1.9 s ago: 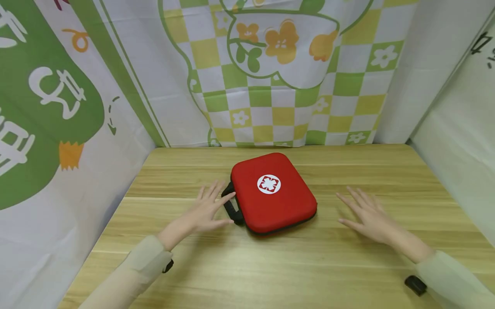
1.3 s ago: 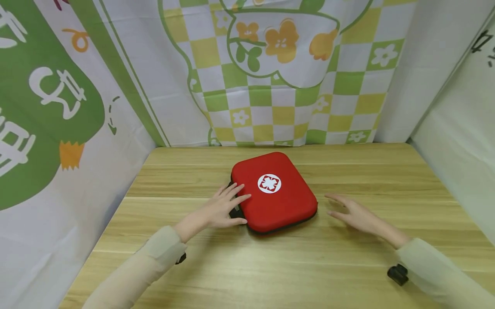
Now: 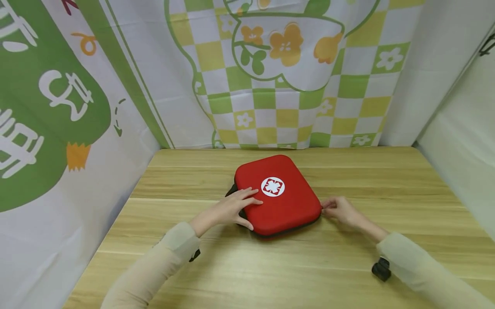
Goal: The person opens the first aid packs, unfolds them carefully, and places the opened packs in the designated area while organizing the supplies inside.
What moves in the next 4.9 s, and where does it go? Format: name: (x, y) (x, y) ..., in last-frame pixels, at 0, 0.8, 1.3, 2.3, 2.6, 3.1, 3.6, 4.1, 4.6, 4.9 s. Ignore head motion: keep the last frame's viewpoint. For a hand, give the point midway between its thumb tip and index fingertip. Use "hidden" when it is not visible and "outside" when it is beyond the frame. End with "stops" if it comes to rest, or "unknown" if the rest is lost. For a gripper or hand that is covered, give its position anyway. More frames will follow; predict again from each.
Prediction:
red zippered first aid case: (276, 196) (277, 196) (280, 198) (281, 199) (284, 199) (289, 197) (287, 197) (284, 202) stops
left hand: (261, 215) (262, 217) (271, 220) (289, 219) (277, 212) (269, 209) (268, 220) (268, 232) stops
right hand: (324, 210) (324, 227) (310, 238) (324, 234) (333, 229) (341, 218) (342, 209) (338, 200) (337, 202) (338, 206)

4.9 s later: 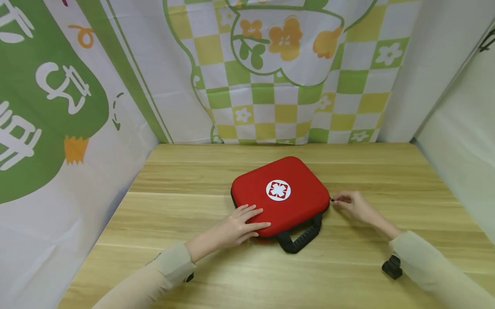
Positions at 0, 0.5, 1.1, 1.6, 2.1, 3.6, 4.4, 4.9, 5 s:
left hand: (266, 229) (267, 229) (267, 228) (274, 226) (289, 225) (271, 222) (280, 233) stops
right hand: (336, 202) (331, 216) (316, 228) (306, 229) (307, 236) (335, 210) (331, 194) (335, 213) (330, 220)

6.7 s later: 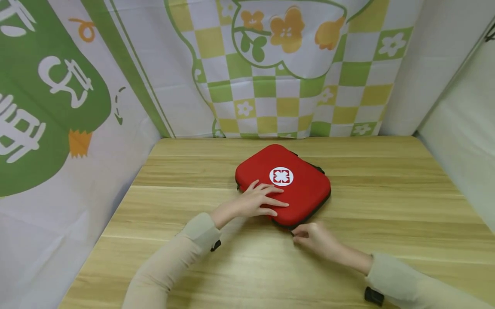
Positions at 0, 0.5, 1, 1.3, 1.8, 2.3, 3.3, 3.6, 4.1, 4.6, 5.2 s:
red zippered first aid case: (282, 186) (283, 186) (283, 186) (283, 186) (282, 186) (283, 186) (285, 184) (285, 182) (284, 178) (280, 175) (280, 176)
left hand: (285, 209) (285, 209) (285, 209) (283, 209) (287, 209) (295, 213) (293, 208) (292, 206) (289, 202) (289, 195) (291, 185)
right hand: (296, 236) (282, 232) (280, 231) (291, 229) (323, 193) (323, 176) (326, 181) (325, 179) (320, 174) (307, 173) (309, 181)

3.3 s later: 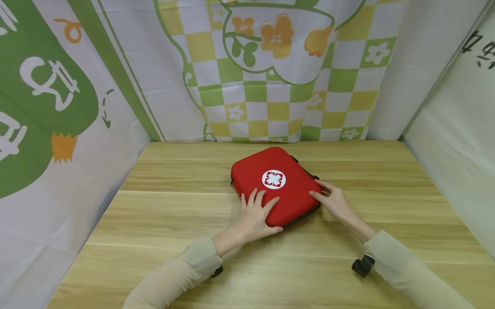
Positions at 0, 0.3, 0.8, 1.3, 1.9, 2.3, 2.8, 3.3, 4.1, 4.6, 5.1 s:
red zippered first aid case: (275, 188) (276, 186) (275, 182) (270, 179) (270, 180) (262, 184) (256, 184) (252, 186) (251, 188) (253, 189) (256, 190)
left hand: (283, 211) (283, 210) (280, 206) (280, 199) (281, 189) (257, 188) (232, 186) (213, 186) (198, 191) (194, 197) (193, 202)
right hand: (316, 185) (315, 182) (310, 177) (297, 177) (299, 184) (304, 211) (311, 218) (311, 221) (317, 226) (321, 228) (322, 230)

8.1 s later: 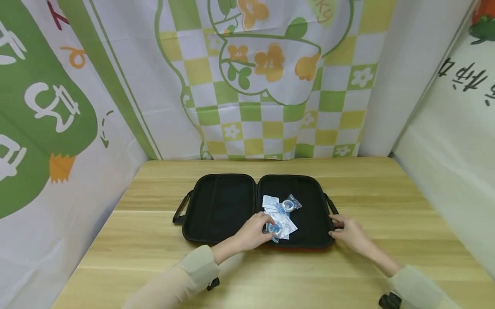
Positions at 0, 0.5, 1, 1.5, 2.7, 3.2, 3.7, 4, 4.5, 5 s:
tape roll in clear wrapper: (275, 229) (277, 231) (277, 231) (277, 226) (234, 205) (212, 195) (204, 191) (205, 193) (209, 195) (210, 193)
left hand: (277, 229) (284, 232) (282, 231) (282, 226) (240, 206) (218, 196) (209, 192) (208, 194) (213, 193) (215, 192)

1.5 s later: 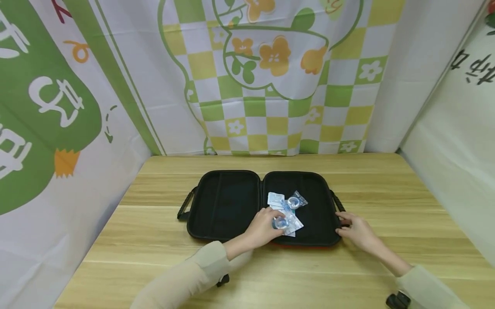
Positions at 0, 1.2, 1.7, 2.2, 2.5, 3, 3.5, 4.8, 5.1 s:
tape roll in clear wrapper: (282, 223) (238, 201) (216, 191) (208, 187) (209, 189) (213, 191) (215, 189) (221, 187) (223, 187)
left hand: (287, 223) (244, 203) (222, 192) (213, 188) (212, 190) (217, 189) stops

